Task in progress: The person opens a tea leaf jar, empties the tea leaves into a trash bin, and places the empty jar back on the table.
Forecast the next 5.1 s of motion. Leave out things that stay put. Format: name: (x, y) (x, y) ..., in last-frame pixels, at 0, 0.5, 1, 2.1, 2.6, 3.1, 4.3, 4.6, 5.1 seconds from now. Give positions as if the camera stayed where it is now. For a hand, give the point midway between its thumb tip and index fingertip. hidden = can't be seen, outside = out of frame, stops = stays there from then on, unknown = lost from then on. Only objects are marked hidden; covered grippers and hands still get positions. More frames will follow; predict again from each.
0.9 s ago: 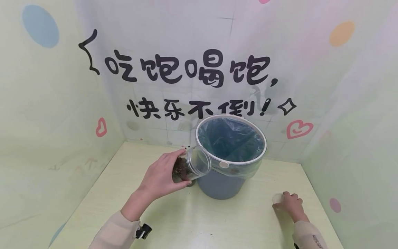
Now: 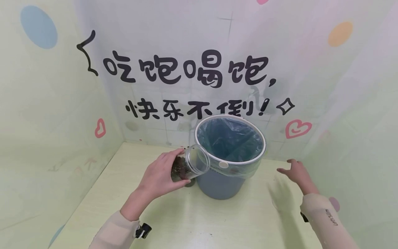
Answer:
large clear tea jar: (190, 164) (190, 162) (191, 161) (193, 142) (191, 110) (195, 78) (205, 84) (205, 84) (209, 87)
left hand: (181, 165) (181, 164) (181, 163) (182, 144) (180, 111) (182, 80) (193, 82) (194, 82) (199, 84)
right hand: (278, 165) (267, 138) (254, 135) (253, 141) stops

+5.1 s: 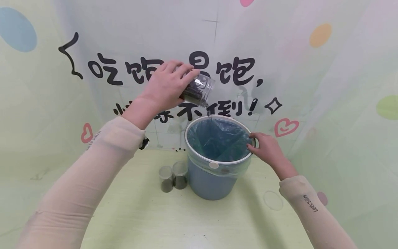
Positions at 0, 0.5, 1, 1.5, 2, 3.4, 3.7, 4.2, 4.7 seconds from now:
large clear tea jar: (197, 89) (199, 88) (200, 89) (201, 89) (201, 90) (204, 91) (205, 91) stops
left hand: (186, 86) (189, 87) (190, 87) (190, 88) (190, 88) (193, 83) stops

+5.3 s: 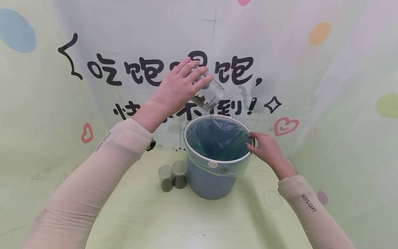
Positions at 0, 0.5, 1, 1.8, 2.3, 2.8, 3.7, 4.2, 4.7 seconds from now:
large clear tea jar: (206, 92) (207, 93) (205, 93) (201, 97) (202, 95) (203, 93) (202, 99) (204, 100) (204, 102)

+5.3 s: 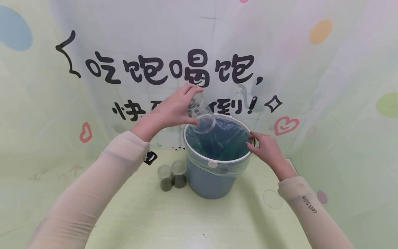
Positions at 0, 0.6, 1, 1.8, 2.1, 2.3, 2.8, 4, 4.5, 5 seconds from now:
large clear tea jar: (200, 113) (202, 113) (202, 124) (197, 123) (193, 120) (190, 117) (181, 107) (129, 127) (131, 147) (135, 159)
left hand: (195, 106) (195, 106) (196, 117) (185, 119) (181, 119) (178, 116) (169, 114) (127, 133) (126, 151) (131, 163)

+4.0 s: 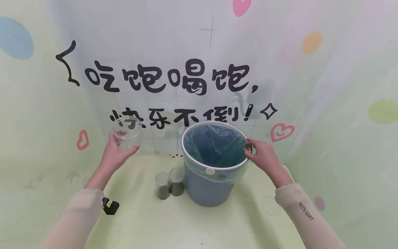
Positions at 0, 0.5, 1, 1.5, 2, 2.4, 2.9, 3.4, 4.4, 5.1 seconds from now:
large clear tea jar: (127, 133) (129, 153) (132, 166) (136, 174) (139, 179) (140, 180) (139, 178) stops
left hand: (125, 139) (124, 158) (128, 170) (131, 177) (134, 182) (135, 184) (131, 183) (135, 193) (153, 190) (157, 190)

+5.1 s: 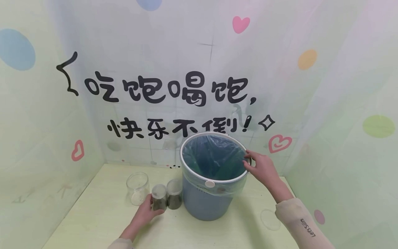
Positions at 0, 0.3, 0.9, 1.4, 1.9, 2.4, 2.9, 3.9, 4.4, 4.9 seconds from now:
small lidded tea jar: (159, 198) (159, 198) (159, 198) (159, 198) (158, 197) (155, 196) (155, 193) (155, 187) (156, 184) (156, 179)
left hand: (154, 202) (154, 202) (154, 201) (154, 201) (151, 200) (151, 199) (150, 197) (151, 191) (152, 187) (152, 184)

